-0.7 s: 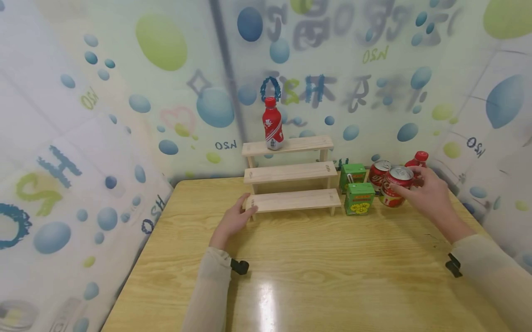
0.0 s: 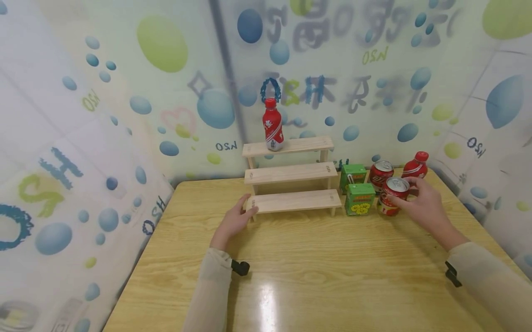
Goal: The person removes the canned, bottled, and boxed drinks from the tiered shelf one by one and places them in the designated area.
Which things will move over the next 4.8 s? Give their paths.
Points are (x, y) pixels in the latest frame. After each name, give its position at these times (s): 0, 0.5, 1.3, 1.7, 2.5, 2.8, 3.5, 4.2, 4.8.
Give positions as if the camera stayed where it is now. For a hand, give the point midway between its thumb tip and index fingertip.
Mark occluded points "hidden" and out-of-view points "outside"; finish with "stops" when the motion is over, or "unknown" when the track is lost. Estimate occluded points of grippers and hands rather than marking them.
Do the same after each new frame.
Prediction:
right hand: (391, 189) (391, 192) (392, 192) (392, 191) (363, 148) (327, 126) (276, 112) (266, 112) (267, 114)

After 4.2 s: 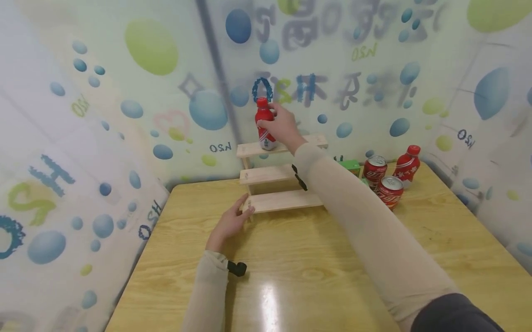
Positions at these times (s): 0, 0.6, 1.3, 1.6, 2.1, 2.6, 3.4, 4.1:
red and white drink bottle: (266, 125) (267, 125) (268, 126) (275, 119) (306, 107) (348, 118) (421, 146) (423, 174)
right hand: (258, 112) (259, 113) (259, 115) (266, 106) (297, 95) (343, 103) (421, 132) (427, 163)

